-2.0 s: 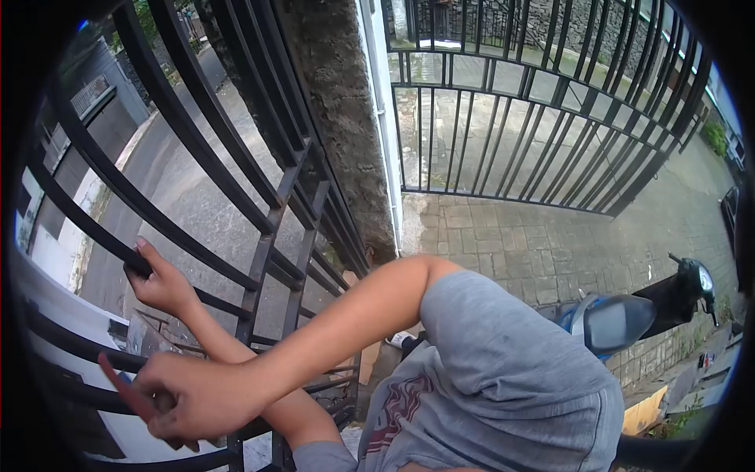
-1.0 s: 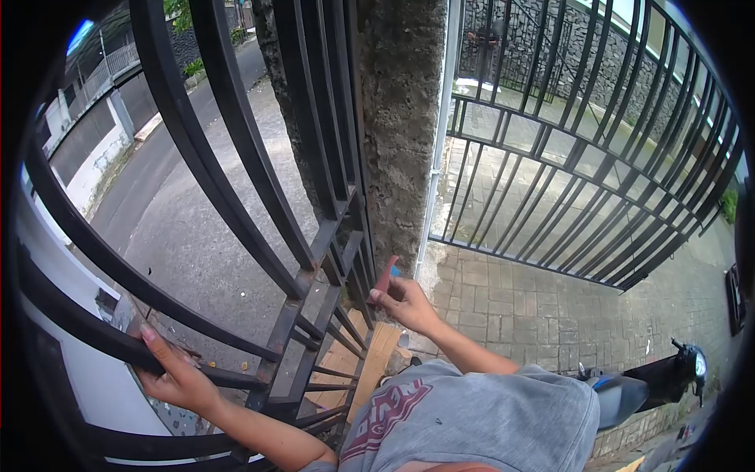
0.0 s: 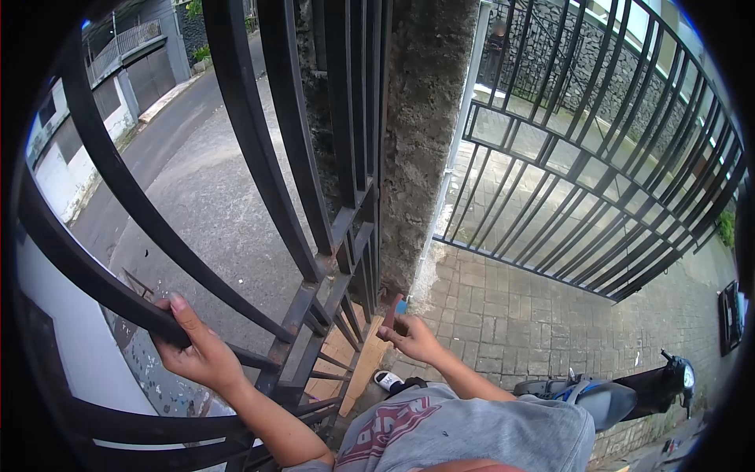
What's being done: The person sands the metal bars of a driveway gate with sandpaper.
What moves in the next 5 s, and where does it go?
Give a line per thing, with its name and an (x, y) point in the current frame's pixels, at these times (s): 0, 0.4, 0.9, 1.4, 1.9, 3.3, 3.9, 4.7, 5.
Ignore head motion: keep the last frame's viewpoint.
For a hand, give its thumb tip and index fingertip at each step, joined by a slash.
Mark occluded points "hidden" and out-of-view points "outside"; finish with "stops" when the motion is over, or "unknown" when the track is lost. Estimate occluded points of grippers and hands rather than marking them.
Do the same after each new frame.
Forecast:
reddish-brown folded sandpaper: (392, 314) (386, 338) (382, 373) (388, 369) (393, 366) (370, 359) (371, 345) (326, 287) (300, 314)
left hand: (172, 300)/(177, 300) (173, 300)/(179, 305) (174, 304)/(181, 307) (280, 415)/(224, 422) (372, 386)/(393, 376) (361, 363)/(370, 354) (367, 344)/(368, 334) (327, 295)/(314, 281) (299, 326)/(276, 315)
right hand: (382, 331)/(386, 327) (376, 356)/(381, 352) (373, 391)/(379, 385) (377, 388)/(381, 381) (389, 379)/(383, 382) (390, 372)/(398, 352) (390, 358)/(387, 345) (397, 272)/(391, 263) (393, 210)/(388, 191)

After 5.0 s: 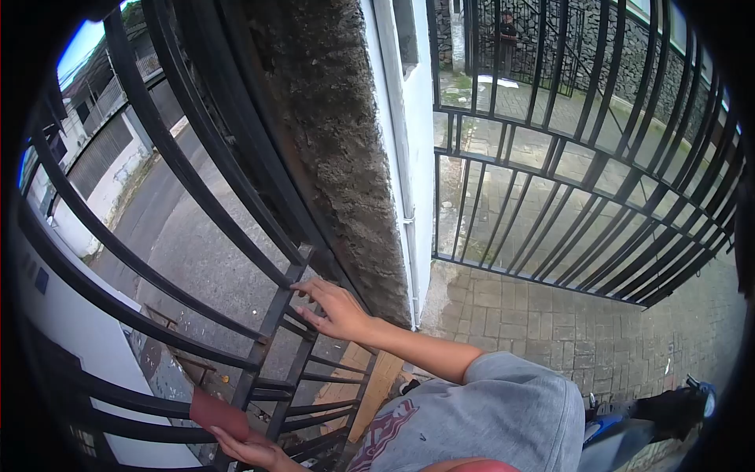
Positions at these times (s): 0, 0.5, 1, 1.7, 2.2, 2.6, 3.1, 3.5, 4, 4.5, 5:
reddish-brown folded sandpaper: (219, 414) (242, 402) (266, 404) (249, 416) (260, 417) (264, 424) (216, 417) (94, 348) hidden hidden hidden
left hand: (211, 429)/(206, 411) (233, 417)/(229, 395) (254, 415)/(257, 400) (239, 426)/(242, 407) (244, 428)/(253, 415) (254, 427)/(267, 425) (213, 430)/(217, 408) (99, 371)/(107, 344) unknown
right hand: (303, 311)/(297, 287) (277, 295)/(281, 257) (252, 282)/(259, 253) (260, 280)/(266, 257) (263, 278)/(268, 257) (260, 276)/(267, 257) (265, 282)/(263, 266) (269, 283)/(275, 253) (272, 285)/(276, 257) (272, 288)/(274, 260) (265, 283)/(274, 257)

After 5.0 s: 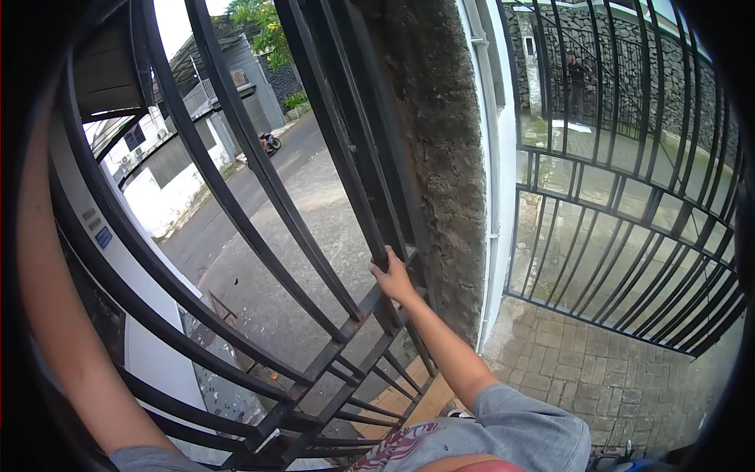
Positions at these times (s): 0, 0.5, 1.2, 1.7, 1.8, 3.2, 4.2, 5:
reddish-brown folded sandpaper: hidden hidden hidden hidden hidden (341, 437) (286, 360) (268, 359)
right hand: (370, 267)/(381, 248) (371, 262)/(379, 246) (371, 264)/(383, 245) (385, 282)/(402, 260) (372, 302)/(388, 275) (356, 429)/(348, 431) (284, 366)/(285, 347) (262, 361)/(261, 344)

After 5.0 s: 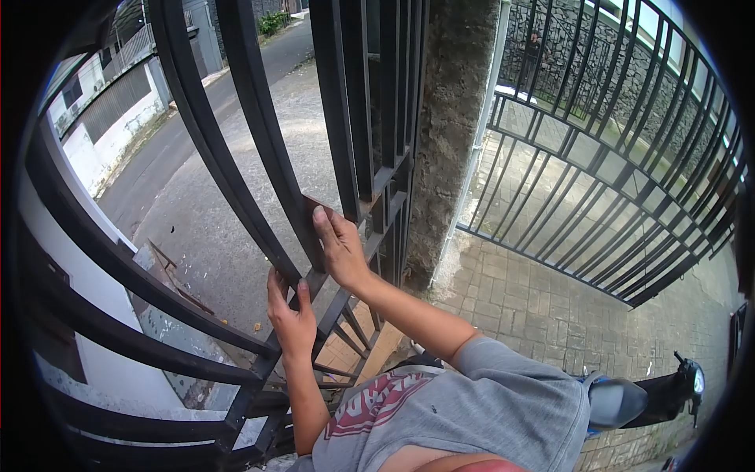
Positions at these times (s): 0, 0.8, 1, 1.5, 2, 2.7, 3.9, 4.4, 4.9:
reddish-brown folded sandpaper: (319, 214) (333, 250) (336, 253) (335, 251) (341, 250) (336, 255) (347, 270) (339, 267) (334, 248)
left hand: (302, 283)/(276, 265) (310, 284)/(295, 273) (313, 282)/(297, 274) (310, 281)/(297, 281) (311, 283)/(292, 278) stops
right hand: (318, 210)/(304, 200) (339, 250)/(327, 245) (342, 251)/(328, 249) (343, 264)/(338, 252) (356, 256)/(354, 234) (353, 269)/(346, 237) (350, 291)/(353, 286) (345, 277)/(330, 264) (335, 242)/(345, 246)

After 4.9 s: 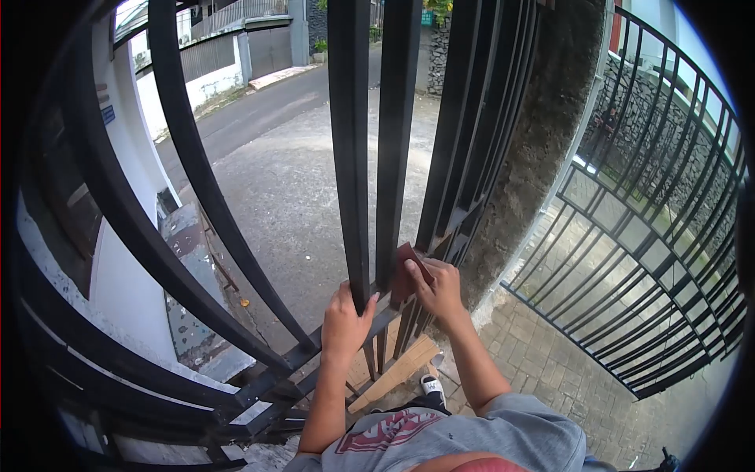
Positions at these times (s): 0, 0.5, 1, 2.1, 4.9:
reddish-brown folded sandpaper: (407, 270) (406, 244) outside hidden hidden
right hand: (411, 265)/(416, 271) (401, 250)/(402, 221) outside unknown

